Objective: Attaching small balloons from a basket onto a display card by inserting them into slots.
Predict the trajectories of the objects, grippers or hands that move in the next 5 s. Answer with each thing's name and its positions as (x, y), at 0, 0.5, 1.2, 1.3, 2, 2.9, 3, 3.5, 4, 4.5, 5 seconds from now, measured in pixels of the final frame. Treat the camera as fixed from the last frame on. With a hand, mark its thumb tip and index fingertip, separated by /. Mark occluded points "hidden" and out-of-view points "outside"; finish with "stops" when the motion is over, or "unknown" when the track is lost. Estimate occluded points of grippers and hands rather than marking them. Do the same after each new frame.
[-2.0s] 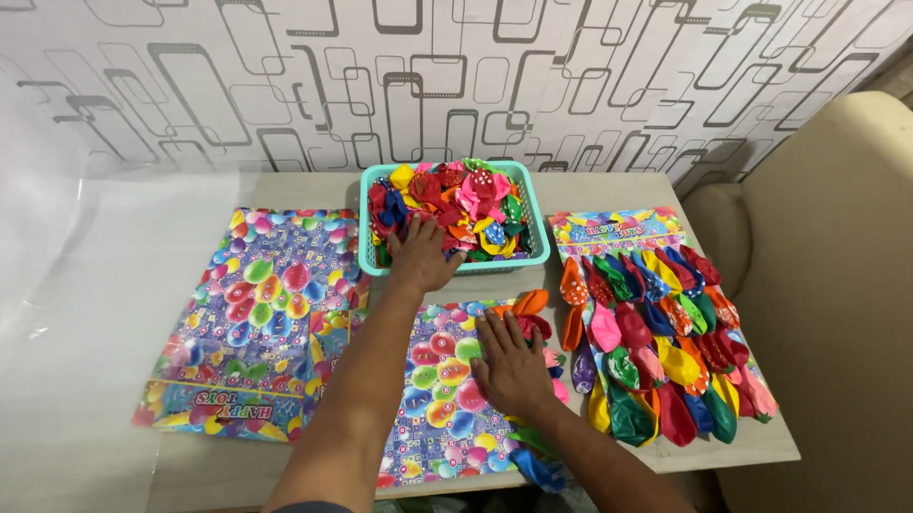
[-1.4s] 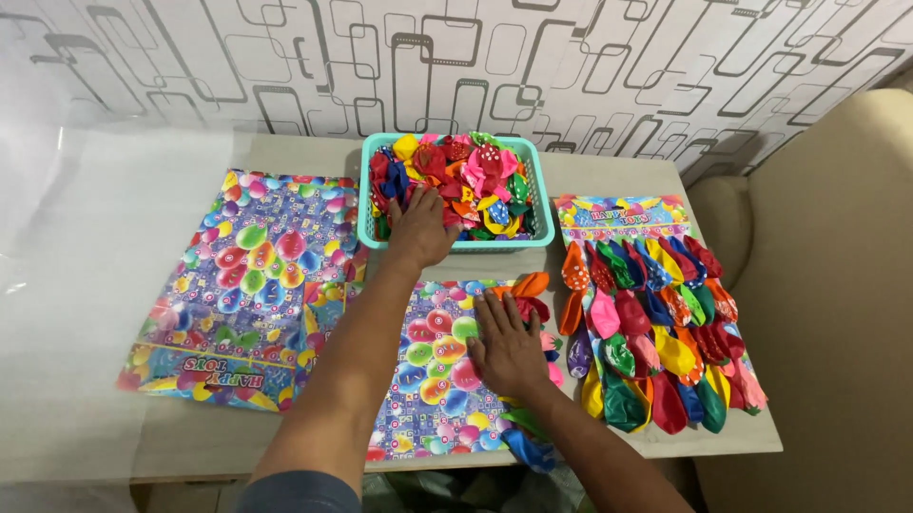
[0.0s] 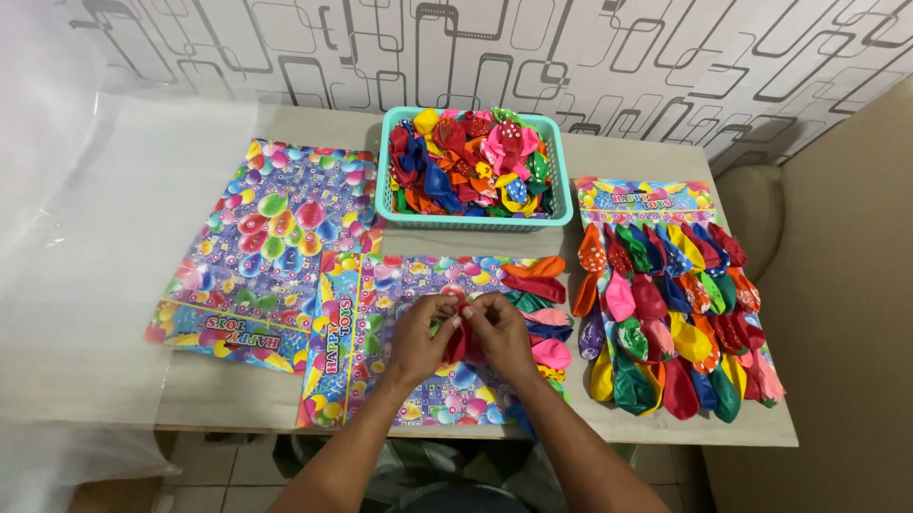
red balloon: (458, 342) (467, 348) (483, 337) (488, 320) (476, 277) (471, 282) (471, 282) (480, 271) stops
left hand: (458, 318)/(458, 300) (452, 316)/(457, 311) (455, 282)/(457, 280) (449, 269)/(454, 254) (454, 261)/(460, 263) (462, 262)/(468, 266) (458, 262)/(467, 265) (457, 268)/(466, 265) (459, 260)/(469, 244) (463, 309)/(449, 266) (415, 219)/(399, 196)
right hand: (466, 310)/(470, 310) (458, 316)/(460, 314) (475, 296)/(475, 291) (480, 283)/(478, 277) (473, 275)/(473, 271) (470, 275)/(474, 273) (471, 282)/(469, 278) (492, 278)/(493, 259) (506, 264)/(503, 257) (506, 261)/(501, 256) (508, 264)/(493, 252)

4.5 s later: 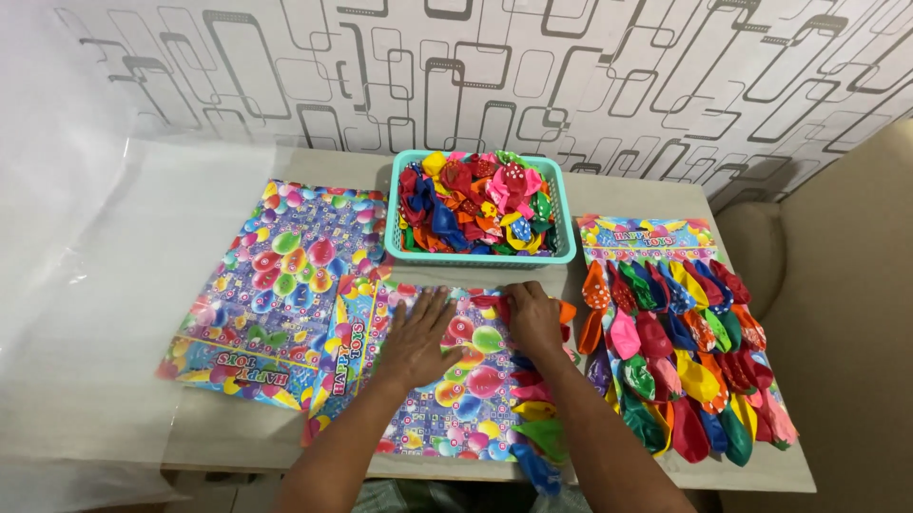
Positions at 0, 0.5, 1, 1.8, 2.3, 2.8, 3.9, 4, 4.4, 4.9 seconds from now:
dark blue balloon: (445, 225) (445, 225) (444, 231) (487, 334) (479, 342) (470, 349) (471, 326) stops
left hand: (467, 346)/(454, 303) (421, 257)/(405, 235) (455, 244)/(440, 230) (465, 344)/(463, 327) (466, 346)/(469, 335) (462, 345)/(460, 335) (454, 301)/(456, 297) stops
right hand: (510, 297)/(505, 292) (511, 300)/(497, 288) (526, 286)/(518, 278) (487, 312)/(482, 313) (471, 352)/(478, 334) (465, 347)/(464, 342) (466, 326)/(469, 321) stops

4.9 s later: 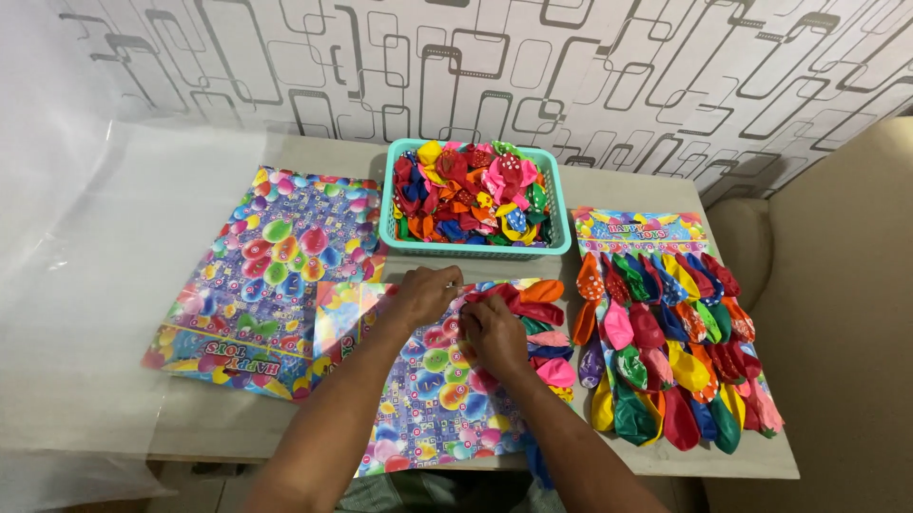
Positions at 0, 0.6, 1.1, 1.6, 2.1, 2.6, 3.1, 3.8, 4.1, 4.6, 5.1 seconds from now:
dark blue balloon: (471, 312) (486, 306) (486, 307) (500, 310) stops
yellow balloon: (519, 234) (519, 234) (519, 234) (519, 234) (519, 234) (519, 234) (519, 230) (454, 290) (462, 297) (474, 317) (460, 331)
left hand: (455, 291)/(456, 291) (454, 289)/(460, 283) (455, 327)/(442, 291) (459, 331)/(451, 293) (425, 326)/(405, 286) (489, 262)/(479, 243) (505, 242)/(503, 235) (447, 274)/(466, 273) (451, 304)/(457, 280) (442, 321)/(447, 310) (451, 324)/(453, 314)
right hand: (463, 317)/(463, 313) (496, 308)/(499, 273) (499, 309)/(496, 286) (477, 312)/(481, 281) (490, 324)/(501, 286) (490, 323)/(500, 284) (490, 322)/(501, 285) (463, 300)/(471, 265) (463, 301)/(468, 282) (491, 325)/(482, 305) (463, 334)/(480, 344)

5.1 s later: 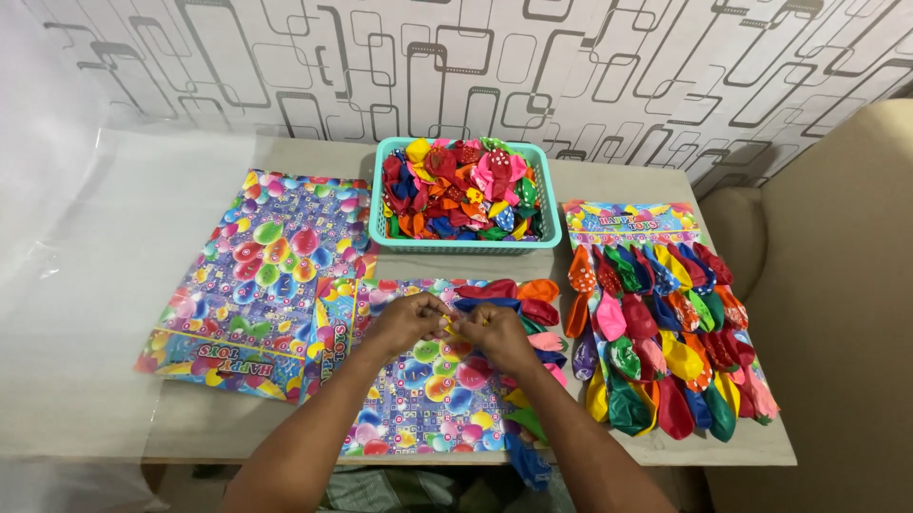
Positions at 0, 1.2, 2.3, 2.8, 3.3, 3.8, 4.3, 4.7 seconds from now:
yellow balloon: (455, 328) (483, 316) (470, 327) (467, 330) (472, 327) (484, 329) stops
left hand: (445, 321)/(447, 311) (431, 291)/(430, 275) (442, 289)/(441, 287) (443, 289)/(441, 287) (454, 338)/(459, 300) (431, 340)/(420, 301) (435, 342)/(425, 299) (438, 342)/(430, 299)
right hand: (458, 331)/(475, 340) (473, 319)/(471, 313) (460, 326)/(462, 323) (459, 328)/(458, 325) (465, 333)/(471, 321) (526, 311)/(525, 297) (456, 331)/(466, 292) (470, 326)/(479, 290)

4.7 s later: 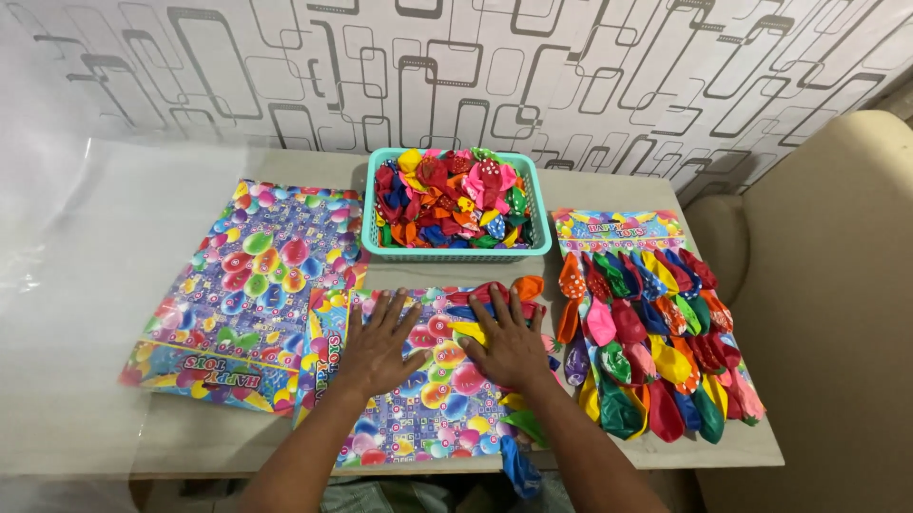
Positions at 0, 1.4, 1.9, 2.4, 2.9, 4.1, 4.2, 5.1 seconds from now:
blue polka-dot balloon: (495, 225) (492, 223) (491, 226) (490, 244) (476, 307) (466, 350) (470, 351) (476, 341)
left hand: (430, 350)/(421, 307) (454, 290)/(447, 254) (450, 289)/(443, 255) (451, 285)/(443, 245) (432, 312)/(434, 302) (444, 345)/(447, 344) (449, 347)/(452, 349) (426, 303)/(427, 279)
right hand: (461, 334)/(470, 298) (480, 242)/(487, 232) (484, 241)/(491, 232) (553, 226)/(519, 234) (503, 289)/(501, 296) (451, 353)/(450, 340) (456, 352)/(451, 344) (463, 342)/(462, 335)

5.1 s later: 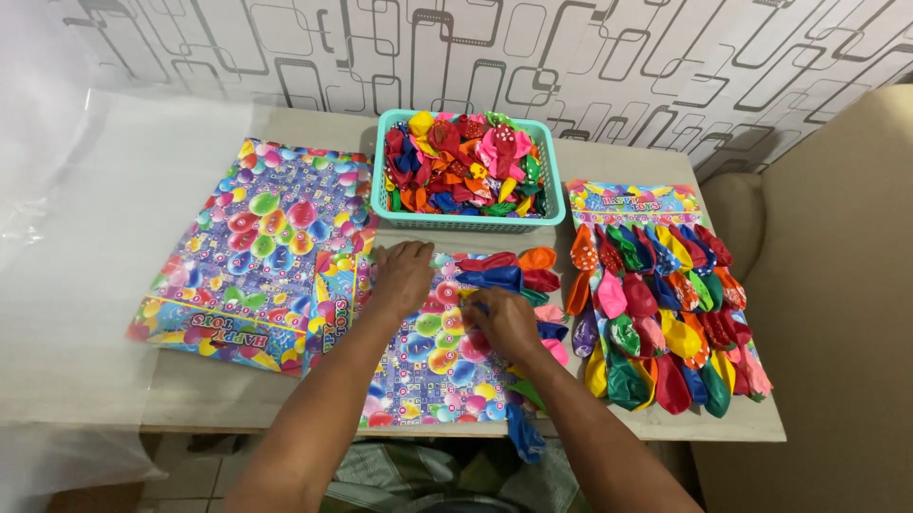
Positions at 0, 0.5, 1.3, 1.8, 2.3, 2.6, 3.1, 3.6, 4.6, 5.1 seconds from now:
left hand: (431, 270)/(432, 245) (431, 257)/(431, 259) (449, 261)/(449, 261) (449, 258)/(448, 257) (442, 253)/(444, 254) (442, 252)/(442, 250) (450, 313)/(446, 269) (439, 316)/(439, 279) (442, 314)/(435, 272) (398, 267)/(382, 250)
right hand: (468, 309)/(467, 302) (465, 316)/(462, 309) (463, 309)/(471, 307) (461, 311)/(464, 306) (471, 316)/(462, 312) (470, 316)/(460, 310) (469, 310)/(472, 284) (487, 305)/(482, 289) (465, 296)/(472, 261) (507, 263)/(502, 250)

